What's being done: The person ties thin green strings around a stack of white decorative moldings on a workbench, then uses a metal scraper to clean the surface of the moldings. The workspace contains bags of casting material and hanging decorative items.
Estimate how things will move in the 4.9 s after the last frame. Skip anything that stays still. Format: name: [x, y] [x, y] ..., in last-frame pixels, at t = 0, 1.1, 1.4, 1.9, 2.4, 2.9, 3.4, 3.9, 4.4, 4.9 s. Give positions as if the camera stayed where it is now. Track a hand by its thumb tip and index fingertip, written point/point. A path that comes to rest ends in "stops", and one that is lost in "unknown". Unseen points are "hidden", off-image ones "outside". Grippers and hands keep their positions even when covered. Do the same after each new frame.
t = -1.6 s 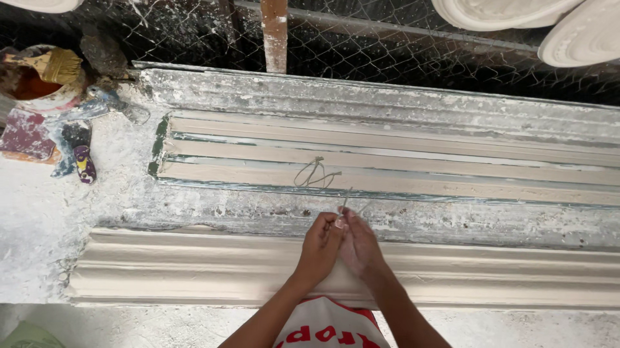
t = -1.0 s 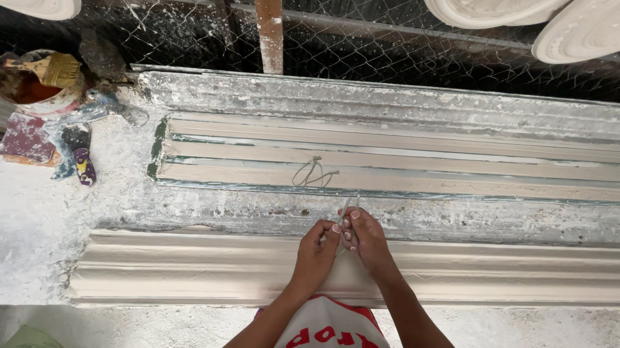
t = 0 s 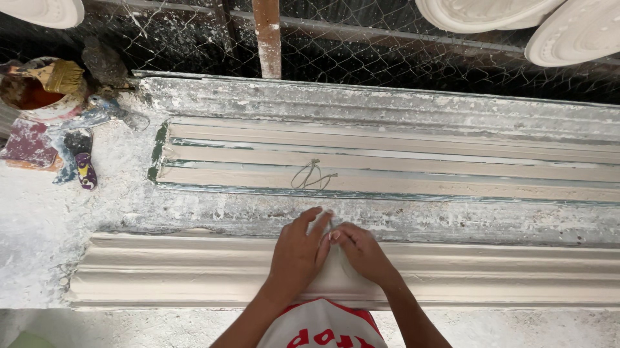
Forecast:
thin green string: [331, 228] [351, 216] [344, 212] [329, 244] [338, 247] [341, 251] [345, 250] [336, 242] [334, 240] [338, 247]
left hand: [329, 238]/[327, 217] [329, 237]/[329, 239] [335, 249]/[333, 244] [335, 278]/[336, 277] [332, 253]/[336, 251] [333, 242]/[337, 247] [335, 249]/[343, 243] [335, 246]/[339, 245] [328, 244]/[329, 243] [340, 252]/[337, 248]
right hand: [337, 234]/[334, 240] [338, 228]/[326, 225] [338, 225]/[331, 233] [336, 271]/[329, 270] [340, 250]/[342, 248] [341, 248]/[344, 244] [345, 246]/[354, 247] [342, 240]/[342, 235] [335, 245]/[337, 240] [346, 245]/[347, 240]

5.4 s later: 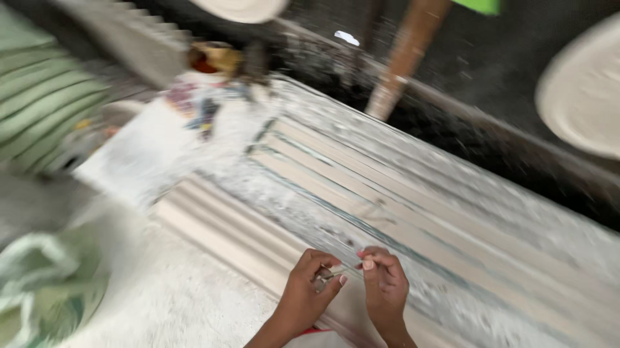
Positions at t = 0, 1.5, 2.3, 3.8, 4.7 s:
thin green string: [344, 271] [259, 309] [238, 315] [255, 319] [250, 319]
left hand: [343, 277]/[338, 263] [237, 326]/[240, 323] outside outside outside
right hand: [364, 264]/[365, 259] [267, 304]/[265, 302] [257, 291]/[254, 301] [265, 288]/[268, 280] [266, 282]/[269, 280]

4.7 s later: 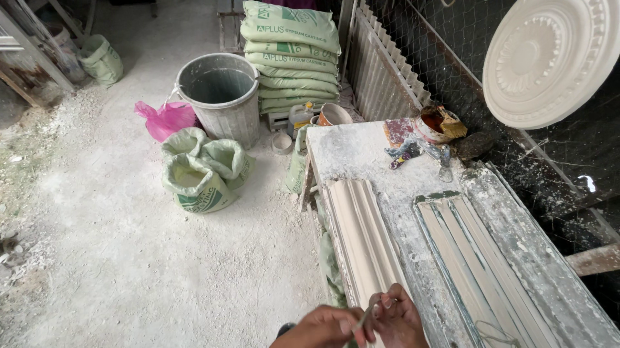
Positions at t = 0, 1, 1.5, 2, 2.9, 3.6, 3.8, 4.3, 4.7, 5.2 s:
thin green string: [368, 312] [394, 335] [395, 322] outside outside outside outside outside [471, 342] outside
knotted green string loops: [496, 334] [496, 334] [496, 334] [496, 334] [496, 334] [485, 329] [483, 333] [474, 330] [481, 337] outside
left hand: [351, 317]/[360, 338] outside [377, 297]/[383, 303] outside outside [456, 332]/[467, 318] [454, 332]/[462, 325] [452, 324]/[459, 325] [461, 331]/[466, 332] outside
right hand: [387, 300]/[389, 301] [408, 312]/[411, 316] [415, 335]/[417, 338] outside outside outside outside outside [454, 340]/outside outside

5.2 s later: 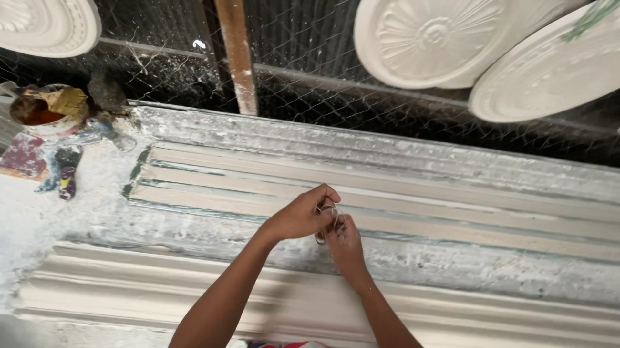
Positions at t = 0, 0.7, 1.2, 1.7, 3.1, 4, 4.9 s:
thin green string: [331, 215] [503, 205] outside [617, 1] hidden hidden hidden
knotted green string loops: [327, 213] [506, 199] outside [609, 2] hidden hidden hidden
metal scraper with purple and yellow handle: [67, 174] hidden hidden hidden [201, 136] [177, 223] [178, 214]
long green mold filled with plaster: [383, 208] [383, 208] [383, 208] [383, 208] [383, 208] [378, 222] [393, 223]
left hand: [333, 213]/[337, 203] [520, 191]/[524, 166] [391, 246]/[389, 235] [362, 258]/[360, 250] [213, 154]/[197, 140] [197, 228]/[192, 229] [207, 221]/[196, 220]
right hand: [327, 227]/[331, 227] [508, 216]/[491, 218] outside [616, 27]/[607, 28] [298, 331]/[308, 315] [369, 249]/[364, 249] [409, 243]/[404, 245]

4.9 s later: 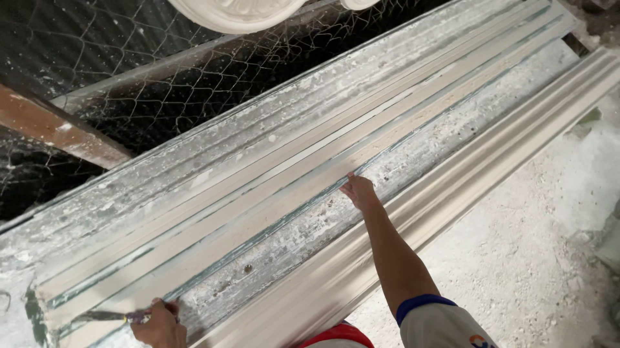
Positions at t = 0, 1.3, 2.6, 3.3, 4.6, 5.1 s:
metal scraper with purple and yellow handle: [116, 316] outside outside outside outside outside
long green mold filled with plaster: [325, 162] [233, 225] [199, 261] stops
left hand: [151, 301]/[140, 309] outside outside outside outside outside
right hand: [348, 172]/[346, 177] [279, 234]/[283, 233] outside outside outside outside

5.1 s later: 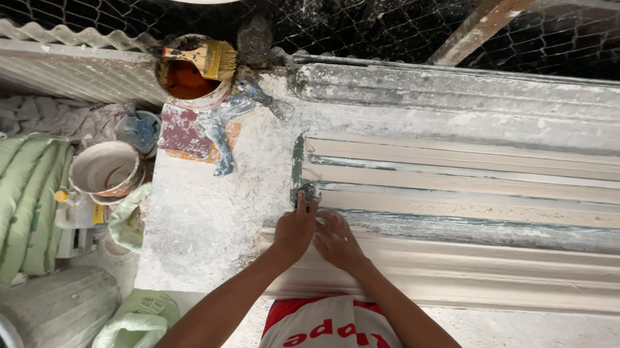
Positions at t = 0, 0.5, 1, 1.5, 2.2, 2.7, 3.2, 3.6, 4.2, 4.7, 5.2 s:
metal scraper with purple and yellow handle: [304, 200] [315, 194] [312, 194] [312, 193] [354, 202] [384, 203] [346, 189] [404, 196] [421, 201] [461, 203] [445, 198]
left hand: [306, 222]/[314, 195] [300, 214]/[327, 198] [292, 209]/[320, 198] [289, 201]/[320, 199] [333, 209]/[359, 210] [361, 206]/[390, 210] [324, 195]/[350, 200] [389, 202]/[406, 206] [410, 210]/[425, 212] [449, 212]/[459, 215] [430, 203]/[448, 208]
right hand: [316, 237]/[316, 220] [435, 235]/[447, 219] [438, 238]/[450, 218] [437, 239]/[449, 219] [437, 239]/[448, 218] [437, 240]/[447, 220] [434, 240]/[446, 220] [434, 237]/[445, 217] [432, 236]/[445, 217] [431, 243]/[445, 226] [549, 245]/[565, 227]

